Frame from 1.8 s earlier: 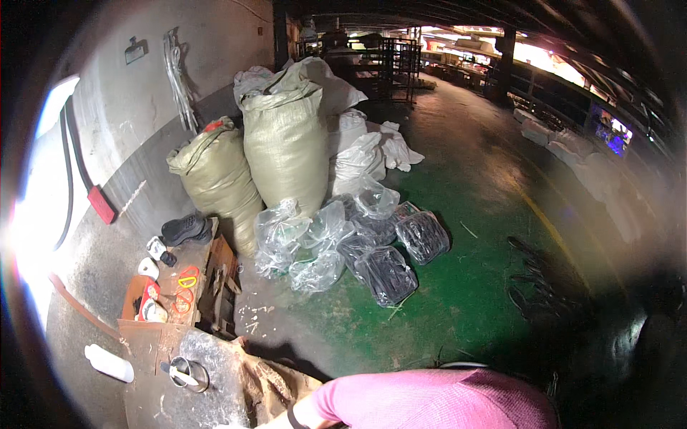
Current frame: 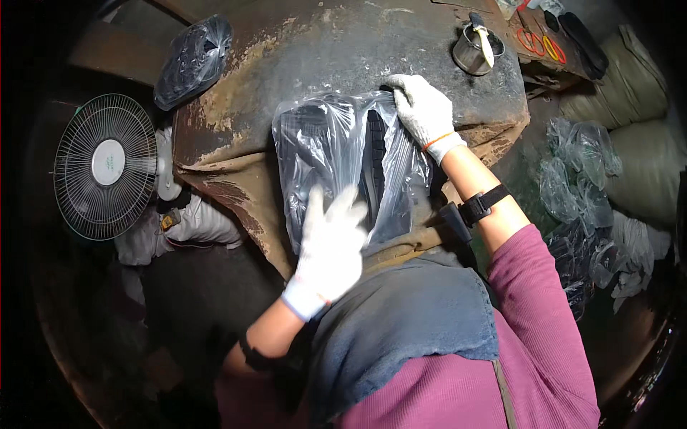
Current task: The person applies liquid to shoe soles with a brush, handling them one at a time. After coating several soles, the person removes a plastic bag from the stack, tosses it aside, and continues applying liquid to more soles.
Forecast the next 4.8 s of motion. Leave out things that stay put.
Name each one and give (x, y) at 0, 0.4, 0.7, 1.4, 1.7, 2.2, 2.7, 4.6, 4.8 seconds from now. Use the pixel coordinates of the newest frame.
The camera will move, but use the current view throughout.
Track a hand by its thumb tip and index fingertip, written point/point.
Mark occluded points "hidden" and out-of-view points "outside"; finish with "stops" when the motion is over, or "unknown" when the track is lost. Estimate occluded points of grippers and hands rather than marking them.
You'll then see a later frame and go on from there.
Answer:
clear plastic bag: (346, 166) (340, 182) (352, 201) (322, 196) (321, 195) (325, 191) (323, 205) (305, 109) outside
stack of black shoe soles: (349, 172) (340, 182) (349, 193) (341, 178) (339, 179) (343, 175) (342, 183) (293, 144) (293, 144)
left hand: (354, 238)/(355, 237) (313, 245)/(312, 240) (354, 131)/(337, 103) (278, 105)/(283, 101) (284, 112)/(287, 110) (269, 113)/(271, 113) (275, 130)/(284, 126) (221, 128)/(233, 120) (104, 45)/(105, 31)
right hand: (399, 91)/(391, 84) (365, 134)/(352, 106) (363, 94)/(363, 91) (379, 97)/(375, 93) (383, 96)/(382, 94) (390, 98)/(389, 97) (384, 101)/(380, 97) (375, 27)/(355, 22) outside

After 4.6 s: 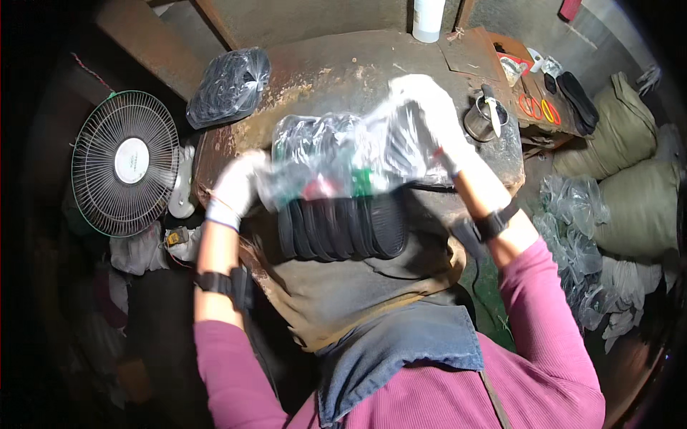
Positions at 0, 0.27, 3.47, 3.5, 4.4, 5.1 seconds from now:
clear plastic bag: (343, 156) (336, 31) (537, 195) stops
brush with pale handle: (492, 109) hidden (463, 107) (457, 109) (427, 223) (457, 132)
black shoe sole: (386, 204) (386, 204) (421, 191) (418, 194) (397, 165) (413, 192)
left hand: (258, 156)/(268, 152) (173, 34)/(175, 19) (373, 180)/(423, 185) (376, 183)/(425, 189) (364, 152)/(398, 157) (374, 185)/(416, 196)
right hand: (413, 94)/(397, 86) (409, 22)/(407, 11) (472, 113)/(465, 102) (472, 113)/(466, 100) (435, 232)/(435, 220) (459, 142)/(456, 131)

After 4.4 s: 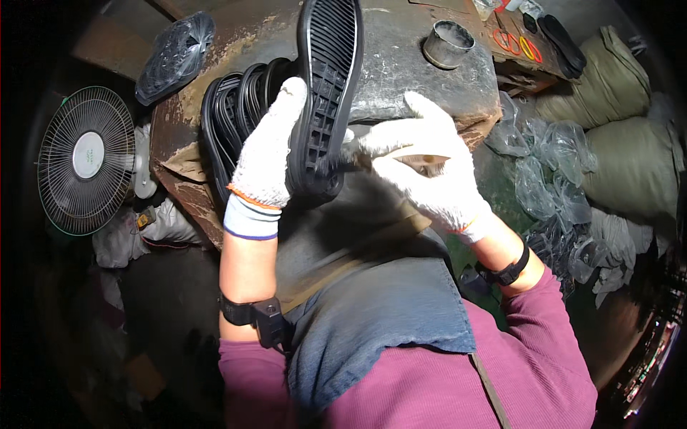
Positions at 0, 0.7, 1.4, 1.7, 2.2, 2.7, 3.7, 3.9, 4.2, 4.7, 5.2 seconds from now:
brush with pale handle: (367, 159) (402, 53) (364, 65) (361, 67) (331, 181) (324, 161) (175, 149) (231, 100) (346, 38) (483, 37) (456, 37)
black shoe sole: (325, 97) (351, 127) (344, 140) (340, 141) (312, 102) (283, 80) outside hidden hidden hidden hidden
black shoe sole: (308, 102) (308, 102) (308, 102) (308, 102) (308, 102) (308, 102) (308, 102) (308, 102) (308, 102) (314, 123) (315, 121)
left hand: (284, 89)/(328, 88) (306, 125)/(358, 131) (297, 128)/(357, 126) (300, 128)/(362, 125) (266, 112)/(328, 89) (271, 120)/(281, 109) outside outside (227, 237)/(226, 230) (328, 169)/(309, 157) (328, 167)/(315, 160)
right hand: (378, 168)/(375, 154) (404, 64)/(398, 51) (369, 84)/(365, 75) (370, 75)/(361, 63) (351, 191)/(334, 174) (321, 178)/(310, 158) (199, 142)/(167, 142) (236, 117)/(211, 100) (382, 50)/(391, 25) (493, 43)/(489, 31) (454, 36)/(455, 37)

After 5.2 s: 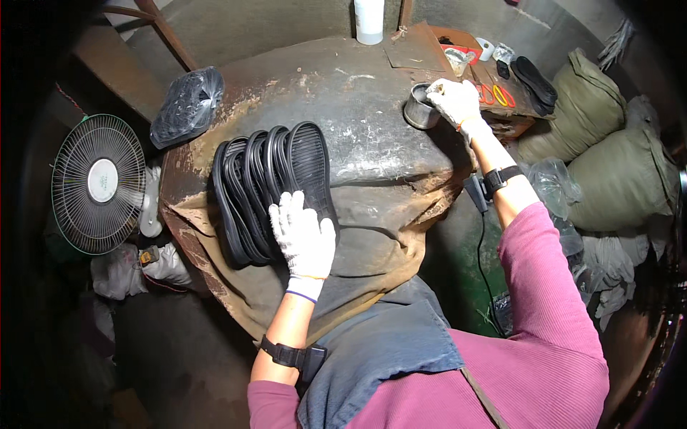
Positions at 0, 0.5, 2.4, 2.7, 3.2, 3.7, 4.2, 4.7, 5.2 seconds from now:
brush with pale handle: (433, 97) hidden (459, 87) (390, 85) (337, 187) (375, 177) (394, 128) (381, 125) (330, 210)
black shoe sole: (311, 180) (288, 156) (326, 147) (347, 170) (334, 170) (336, 171) (347, 194) (345, 201) (329, 184)
left hand: (322, 221)/(311, 214) (288, 145)/(276, 133) (293, 176)/(332, 150) (300, 179)/(354, 167) (295, 181)/(334, 167) (298, 188)/(317, 181) (306, 194)/(346, 195) (305, 194)/(356, 187) (294, 190)/(337, 174)
right hand: (431, 96)/(433, 96) (400, 103)/(401, 106) (458, 101)/(458, 90) (412, 88)/(400, 78) (352, 181)/(345, 172) (377, 175)/(372, 164) (393, 136)/(385, 128) (387, 128)/(385, 118) (343, 218)/(332, 207)

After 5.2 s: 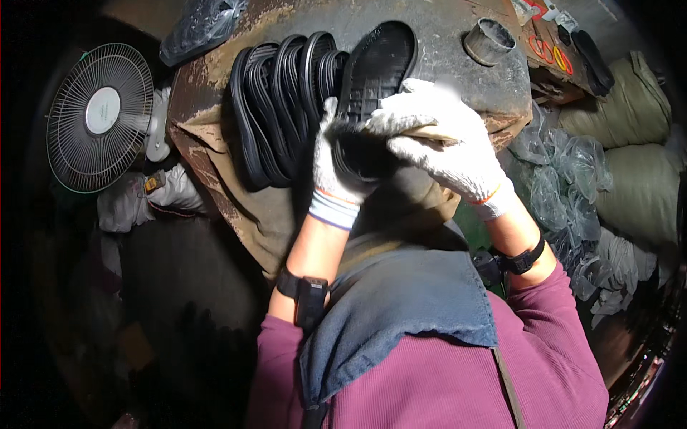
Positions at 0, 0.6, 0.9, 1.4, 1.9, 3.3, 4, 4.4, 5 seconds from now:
brush with pale handle: (381, 129) (379, 144) (432, 54) (437, 43) (406, 59) (395, 101) (225, 109) (369, 49) (552, 48)
black shoe sole: (371, 102) (352, 78) (376, 103) (379, 118) (381, 129) (345, 103) outside hidden hidden
black shoe sole: (334, 77) (334, 77) (334, 77) (334, 77) (334, 77) hidden hidden hidden (345, 130)
left hand: (331, 103)/(386, 91) (313, 90)/(345, 80) (339, 115)/(369, 110) (328, 118)/(392, 118) (339, 115)/(399, 112) (342, 151)/(331, 127) outside (215, 305)/(211, 301) (363, 98)/(373, 82)
right hand: (396, 141)/(385, 126) (387, 146)/(382, 131) (441, 49)/(440, 45) (445, 42)/(446, 34) (410, 69)/(404, 58) (394, 104)/(390, 86) (263, 75)/(249, 74) (340, 37)/(320, 29) (566, 56)/(558, 44)

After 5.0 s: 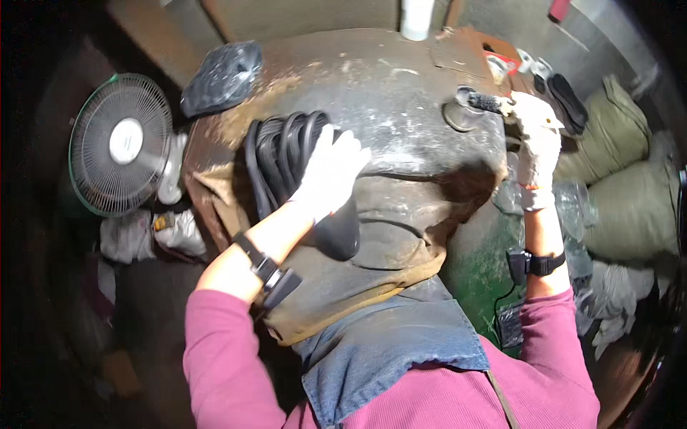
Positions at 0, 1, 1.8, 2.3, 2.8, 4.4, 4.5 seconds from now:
brush with pale handle: (502, 106) (470, 97) (450, 84) (403, 136) (408, 181) (390, 138) (386, 143)
black shoe sole: (333, 198) (361, 125) (401, 147) (389, 162) (374, 137) (373, 185) (373, 182)
left hand: (348, 171)/(356, 156) (328, 159)/(338, 128) (364, 139)/(414, 142) (358, 152)/(404, 158) (342, 131)/(368, 127) (344, 175)/(390, 177) (342, 176)/(387, 174)
right hand: (514, 110)/(508, 101) (480, 96)/(475, 90) (462, 95)/(456, 82) (421, 135)/(415, 123) (412, 186)/(408, 175) (400, 141)/(394, 135) (392, 151)/(386, 145)

